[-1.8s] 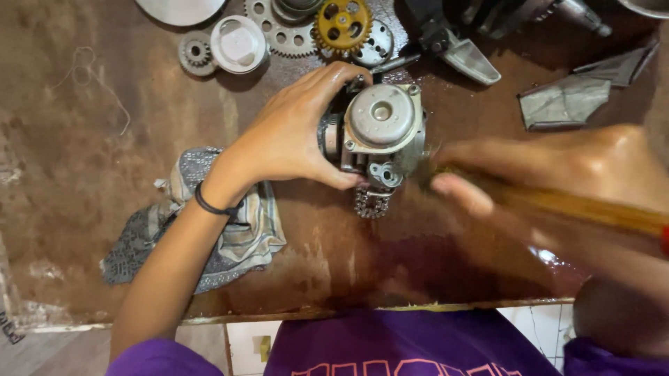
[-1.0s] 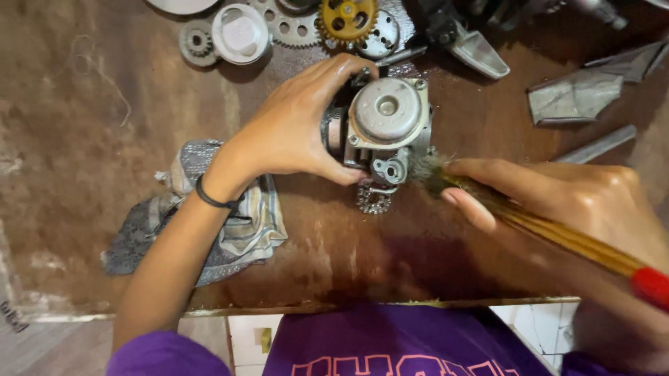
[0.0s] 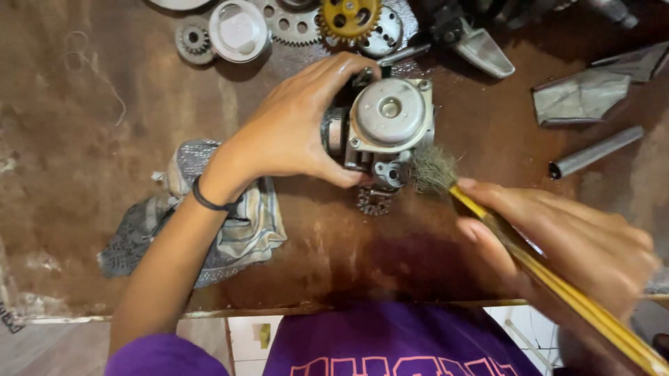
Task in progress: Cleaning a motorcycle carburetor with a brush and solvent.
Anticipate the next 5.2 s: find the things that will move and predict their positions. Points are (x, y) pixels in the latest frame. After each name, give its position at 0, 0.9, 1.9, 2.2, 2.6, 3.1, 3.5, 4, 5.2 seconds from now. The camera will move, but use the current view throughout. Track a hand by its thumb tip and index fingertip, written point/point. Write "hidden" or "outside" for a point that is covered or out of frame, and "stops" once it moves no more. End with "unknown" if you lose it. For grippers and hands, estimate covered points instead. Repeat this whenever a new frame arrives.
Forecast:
yellow paintbrush with red tip: (533, 266) (509, 254) (487, 257) (494, 257) (501, 260) (551, 197) (549, 178) (541, 165) (510, 30)
left hand: (362, 175)/(378, 73) (365, 180)/(379, 81) (368, 180)/(386, 79) (368, 178)/(382, 75) (367, 177)/(383, 74) (366, 177)/(383, 65) (363, 177)/(378, 62) (366, 173)/(378, 61) (358, 175)/(373, 58)
right hand: (458, 211)/(467, 179) (459, 218)/(468, 198) (442, 209)/(453, 187) (455, 218)/(471, 194) (467, 212)/(484, 191) (502, 161)/(514, 138) (504, 139)/(502, 120) (502, 125)/(491, 111) outside

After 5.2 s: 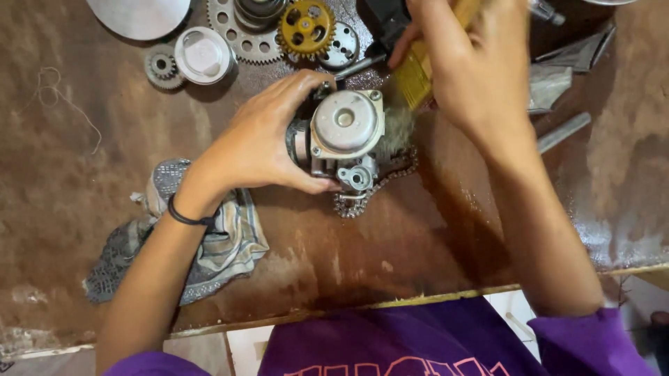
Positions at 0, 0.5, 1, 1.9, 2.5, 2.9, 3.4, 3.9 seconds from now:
silver metal carburetor: (343, 139) (343, 141) (342, 137) (349, 150) (346, 132) (342, 109) (337, 93) (339, 92)
yellow paintbrush with red tip: (439, 47) (437, 51) (414, 37) (505, 214) (486, 218) (486, 205) (497, 179) (514, 192)
left hand: (330, 189)/(330, 79) (331, 186)/(331, 79) (328, 183)/(328, 77) (332, 190)/(337, 96) (338, 177)/(330, 77) (343, 171)/(310, 53) (319, 151)/(294, 82) (314, 145)/(295, 81)
right hand: outside/(407, 14) outside/(425, 21) outside/(407, 20) (465, 149)/(442, 149) (443, 159)/(417, 147) (450, 159)/(422, 141) (452, 126)/(416, 100) (470, 139)/(434, 123)

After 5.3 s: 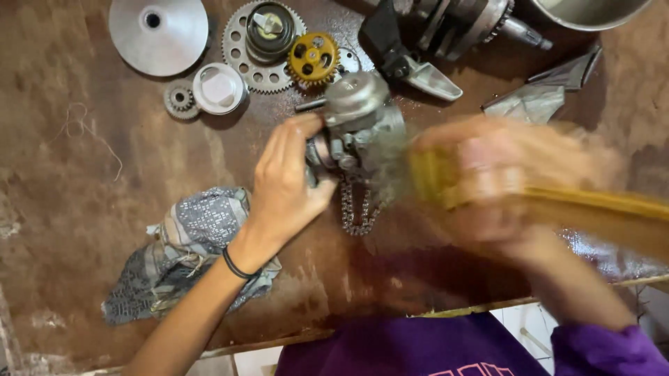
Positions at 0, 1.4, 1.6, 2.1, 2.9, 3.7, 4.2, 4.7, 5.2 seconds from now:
silver metal carburetor: (353, 131) (373, 146) (371, 132) (376, 145) (388, 126) (373, 148) stops
yellow paintbrush with red tip: (523, 204) (596, 14) (490, 198) (424, 256) (403, 224) (424, 257) (480, 260) (491, 271) (518, 245)
left hand: (326, 167)/(316, 124) (334, 177)/(336, 127) (338, 177)/(338, 125) (336, 186)/(339, 132) (348, 200)/(321, 126) (345, 190)/(333, 136) (342, 186)/(333, 136) (340, 186)/(335, 138) (337, 186)/(333, 137)
right hand: (404, 144)/(379, 138) (440, 129)/(406, 120) (433, 140)/(401, 130) (382, 195)/(374, 185) (365, 162)/(358, 154) (403, 207)/(385, 197) (420, 212)/(403, 196) (462, 213)/(440, 198) (491, 192)/(460, 182)

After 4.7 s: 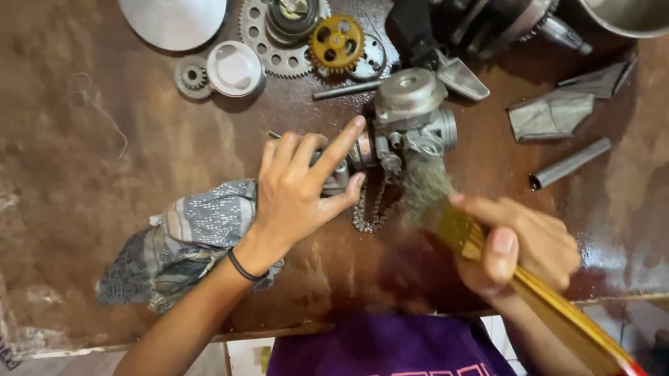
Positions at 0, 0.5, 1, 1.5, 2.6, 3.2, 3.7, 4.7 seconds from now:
yellow paintbrush with red tip: (521, 282) (550, 253) (578, 158) (550, 77) (566, 245) (541, 247) (531, 250) (533, 258)
right hand: (495, 216)/(469, 196) (527, 194)/(490, 179) (521, 143)/(497, 119) (495, 71)/(472, 107) (492, 193)/(498, 172) (497, 186)/(494, 168) (472, 201)/(490, 179) (473, 202)/(490, 178)

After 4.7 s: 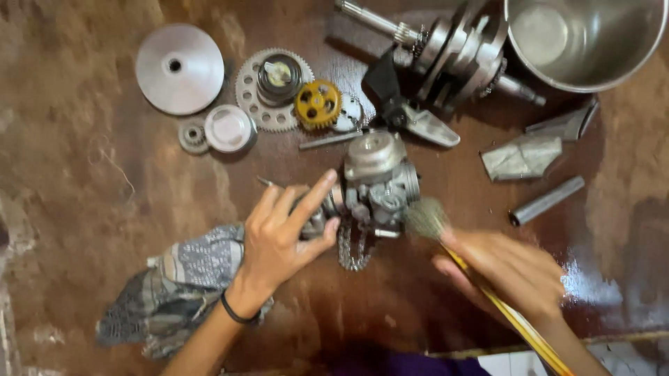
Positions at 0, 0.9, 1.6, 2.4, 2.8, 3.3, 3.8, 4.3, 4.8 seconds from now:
silver metal carburetor: (370, 188) (374, 183) (373, 181) (371, 184) (370, 185) (370, 183) (365, 187) (375, 160) (368, 151)
yellow paintbrush with red tip: (491, 298) (495, 299) (429, 313) (463, 293) (440, 294) (459, 287) (499, 268) (521, 243) (505, 225)
left hand: (333, 217)/(331, 172) (333, 215)/(332, 172) (333, 216)/(332, 173) (334, 223)/(331, 178) (336, 221)/(331, 176) (335, 220)/(329, 177) (324, 215)/(325, 173) (334, 191)/(333, 142) (331, 182)/(329, 132)
right hand: (439, 244)/(448, 223) (448, 249)/(455, 232) (401, 262)/(409, 246) (436, 252)/(437, 244) (420, 253)/(421, 248) (436, 253)/(433, 253) (466, 231)/(467, 234) (460, 219)/(466, 197) (444, 196)/(445, 174)

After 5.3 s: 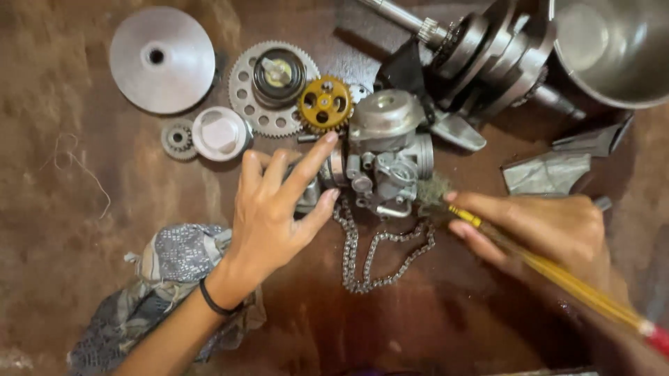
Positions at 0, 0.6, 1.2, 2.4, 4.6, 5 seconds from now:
silver metal carburetor: (376, 157) (371, 150) (369, 161) (374, 177) (363, 147) (370, 153)
yellow paintbrush with red tip: (544, 267) (539, 263) (523, 204) (310, 107) hidden (516, 269)
left hand: (331, 193)/(332, 139) (331, 190)/(328, 135) (332, 191)/(327, 135) (332, 189)/(321, 142) (326, 184)/(302, 132) (330, 190)/(310, 134)
right hand: (466, 226)/(465, 194) (482, 237)/(479, 200) (463, 135)/(420, 122) (291, 160)/(376, 123) unknown

